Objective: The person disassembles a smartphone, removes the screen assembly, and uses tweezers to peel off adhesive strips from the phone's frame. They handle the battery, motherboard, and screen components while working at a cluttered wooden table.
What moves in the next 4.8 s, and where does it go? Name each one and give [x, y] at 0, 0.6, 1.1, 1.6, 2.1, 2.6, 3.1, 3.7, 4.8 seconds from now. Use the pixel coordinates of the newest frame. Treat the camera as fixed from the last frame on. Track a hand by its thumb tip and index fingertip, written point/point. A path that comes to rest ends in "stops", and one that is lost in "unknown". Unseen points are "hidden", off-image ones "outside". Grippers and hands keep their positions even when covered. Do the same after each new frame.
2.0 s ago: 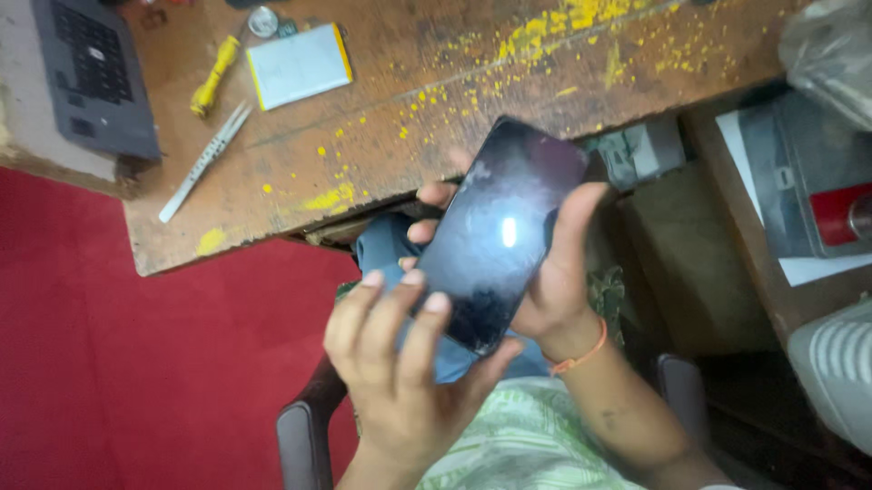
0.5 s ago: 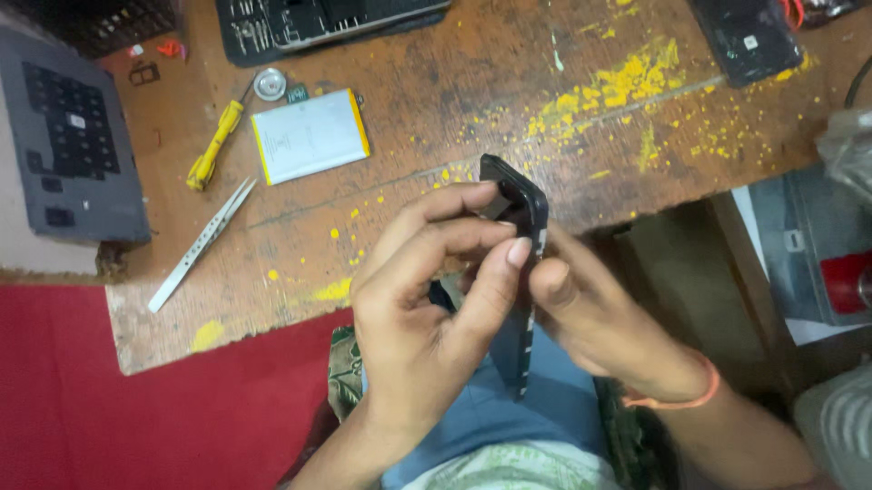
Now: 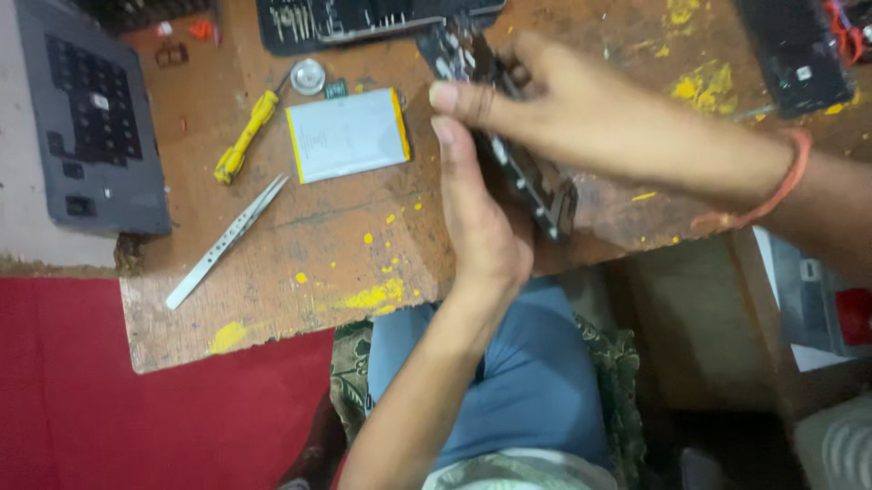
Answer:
smartphone frame (black and silver chassis): [510, 143] [506, 133] [521, 136] [527, 138] [526, 139] [537, 137] [554, 130] [573, 105] [572, 114]
screen assembly with teal backing: [499, 147] [499, 137] [513, 139] [517, 141] [516, 143] [514, 149] [502, 144] [490, 122] [473, 123]
left hand: [435, 129]/[478, 78] [479, 140]/[472, 98] [500, 155]/[484, 98] [518, 171]/[492, 103] [517, 170]/[491, 105] [516, 173]/[492, 110] [505, 158]/[478, 110] [482, 147]/[473, 109] [457, 140]/[457, 103]
right hand: [453, 99]/[482, 81] [453, 81]/[492, 141] [470, 84]/[505, 140] [469, 96]/[507, 139] [473, 102]/[514, 143] [474, 98]/[513, 127] [508, 60]/[506, 95] [558, 37]/[544, 77] [593, 87]/[555, 94]

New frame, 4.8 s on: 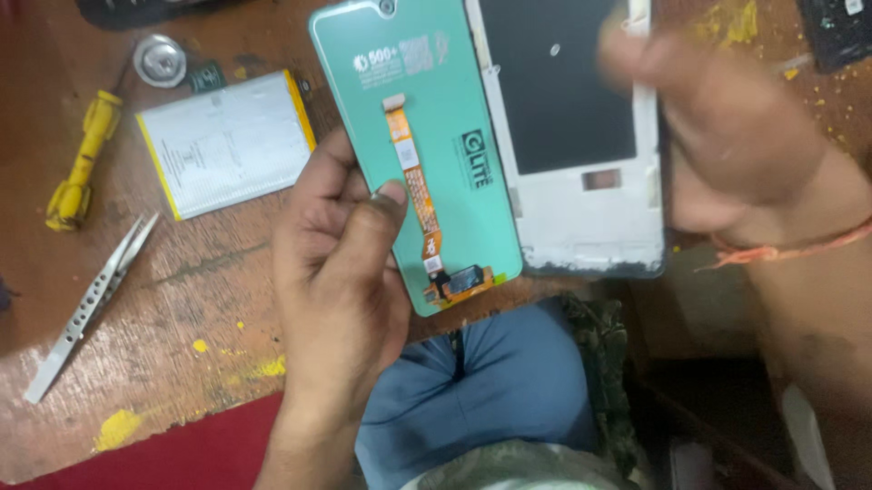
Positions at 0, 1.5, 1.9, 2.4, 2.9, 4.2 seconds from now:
smartphone frame (black and silver chassis): [572, 116] [560, 115] [556, 113] [549, 109] [583, 110] [681, 150]
screen assembly with teal backing: [417, 150] [393, 157] [393, 159] [392, 158] [374, 166] [419, 80]
left hand: [393, 186]/[388, 113] [368, 173]/[378, 128] [372, 179]/[379, 133] [375, 172]/[377, 125] [358, 190]/[359, 145] [445, 23]/outside
right hand: [608, 71]/[546, 81] [596, 137]/[544, 99] [589, 132]/[541, 98] [574, 131]/[537, 93] [606, 128]/[524, 43] outside/[669, 16]

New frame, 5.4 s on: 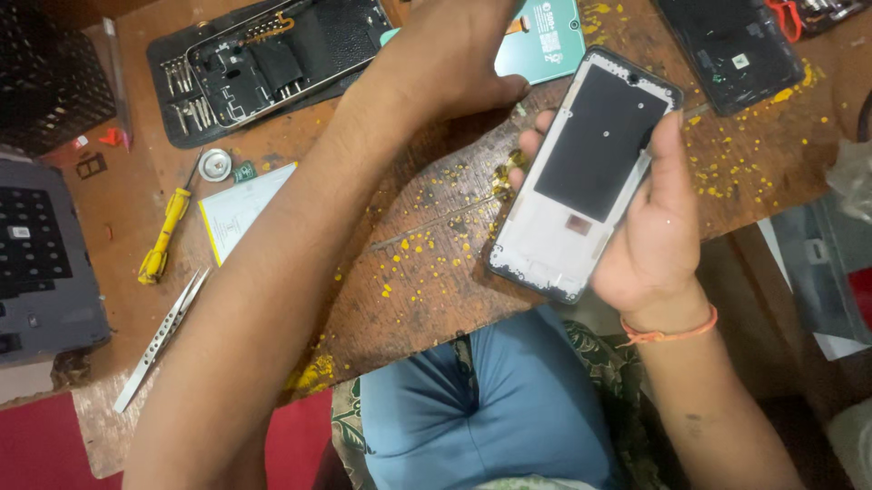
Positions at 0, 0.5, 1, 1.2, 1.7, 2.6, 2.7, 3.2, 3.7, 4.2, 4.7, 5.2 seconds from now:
smartphone frame (black and silver chassis): [586, 174] [577, 179] [567, 182] [542, 192] [457, 242] [387, 242] [385, 244] [399, 257] [403, 261] [404, 236] [404, 191] [391, 199]
screen assembly with teal backing: [525, 41] [494, 51] [467, 59] stops
silver metal tweezers: [161, 339] [161, 339] [161, 339] [161, 339] [161, 339] [161, 339] [161, 339] [170, 327] [178, 316] [252, 326] [222, 308] [203, 318]
right hand: [687, 116]/[581, 93] [671, 115]/[565, 97] [662, 120]/[556, 106] [633, 147]/[520, 143] [535, 194]/[456, 171] [489, 287]/[452, 139] [485, 281]/[451, 137] [498, 306]/[453, 158] [491, 294]/[462, 173] [476, 220]/[462, 190] [487, 147]/[503, 173] [503, 147]/[511, 169]

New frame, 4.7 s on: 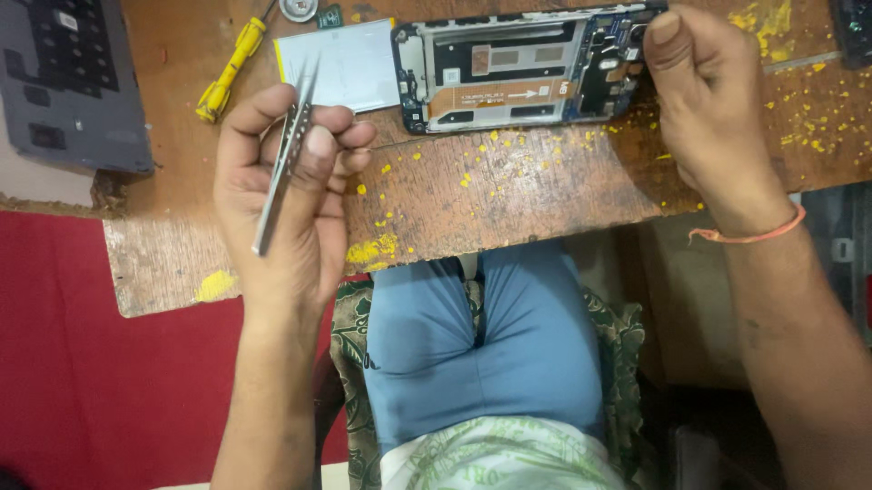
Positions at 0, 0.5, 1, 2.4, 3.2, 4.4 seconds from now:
smartphone frame (black and silver chassis): [525, 68] [502, 77] [512, 76] [517, 86] [539, 119] [540, 83]
silver metal tweezers: [285, 157] [264, 161] [301, 162] [363, 106] [211, 200] [410, 97]
silver phone battery with yellow edges: [338, 68] [338, 68] [338, 68] [338, 68] [338, 68] [323, 41]
left hand: [314, 139]/[289, 101] [311, 139]/[308, 107] [362, 149]/[341, 100] [415, 128]/[369, 97] [259, 154]/[251, 154] [468, 95]/[449, 21]
right hand: [658, 26]/[637, 75] [663, 36]/[641, 75] [653, 27]/[640, 80] [583, 98]/[597, 64] [632, 132]/[633, 119] [636, 157]/[578, 96]

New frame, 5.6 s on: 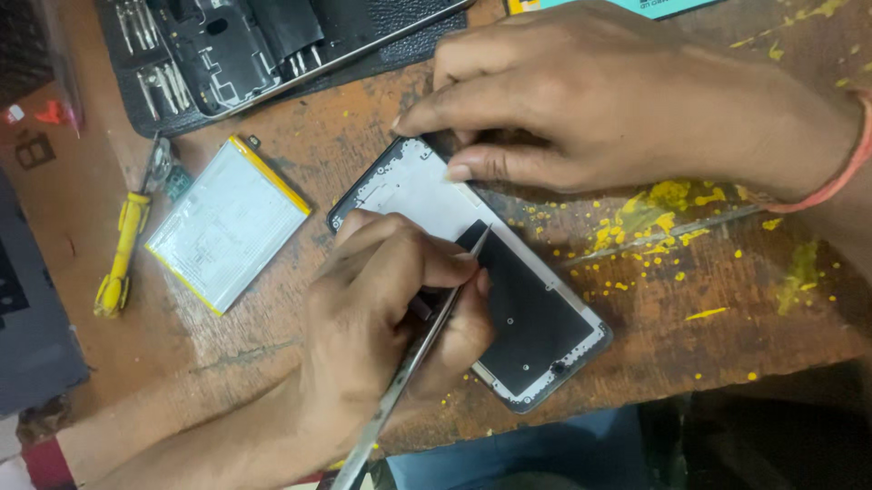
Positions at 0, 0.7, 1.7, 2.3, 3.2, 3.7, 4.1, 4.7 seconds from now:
smartphone frame (black and silver chassis): [470, 272] [446, 271] [430, 270] [420, 272] [411, 270] stops
silver metal tweezers: [413, 361] [401, 358] [389, 365] [373, 372] [373, 373] [381, 361] [377, 364] [375, 370]
left hand: [473, 286]/[456, 282] [455, 281]/[441, 267] [442, 284]/[421, 270] [428, 296]/[393, 293] [431, 299]/[392, 304] [427, 284]/[392, 280] [427, 293]/[391, 288] [433, 305]/[393, 309]
right hand: [467, 190]/[421, 128] [554, 291]/[391, 135] [547, 289]/[386, 147] [536, 284]/[377, 150] [530, 295]/[367, 152] stops

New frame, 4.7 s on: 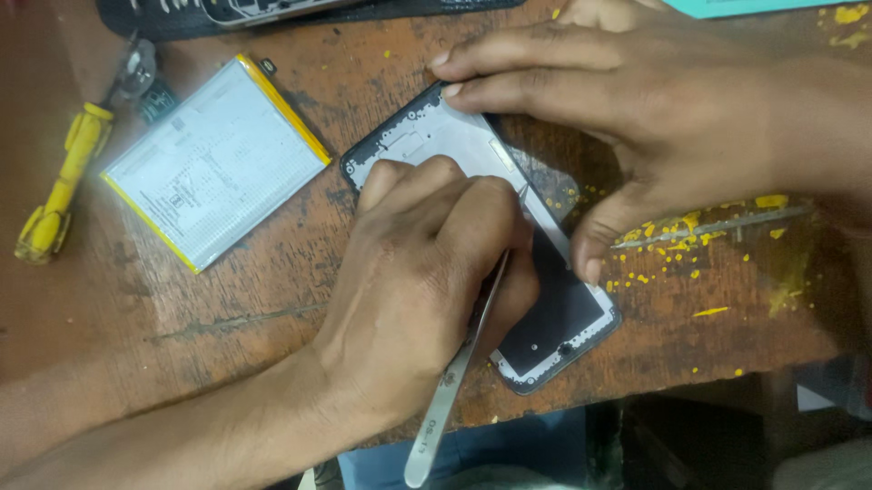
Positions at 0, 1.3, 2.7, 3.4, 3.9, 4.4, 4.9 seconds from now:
smartphone frame (black and silver chassis): [481, 237] [476, 231] [468, 223] [466, 218] [463, 215] [463, 215] [458, 209]
silver metal tweezers: [469, 340] [473, 363] [467, 352] [483, 362] [474, 378] stops
left hand: [536, 274]/[506, 274] [540, 288]/[509, 284] [538, 289]/[502, 281] [549, 301]/[517, 295] [551, 305]/[519, 296] [544, 304]/[520, 300] [543, 309]/[516, 303]
right hand: [602, 268]/[461, 91] [595, 264]/[458, 84] [610, 295]/[464, 83] [598, 309]/[469, 79] [602, 304]/[465, 79] [602, 295]/[471, 76] [596, 294]/[470, 70]

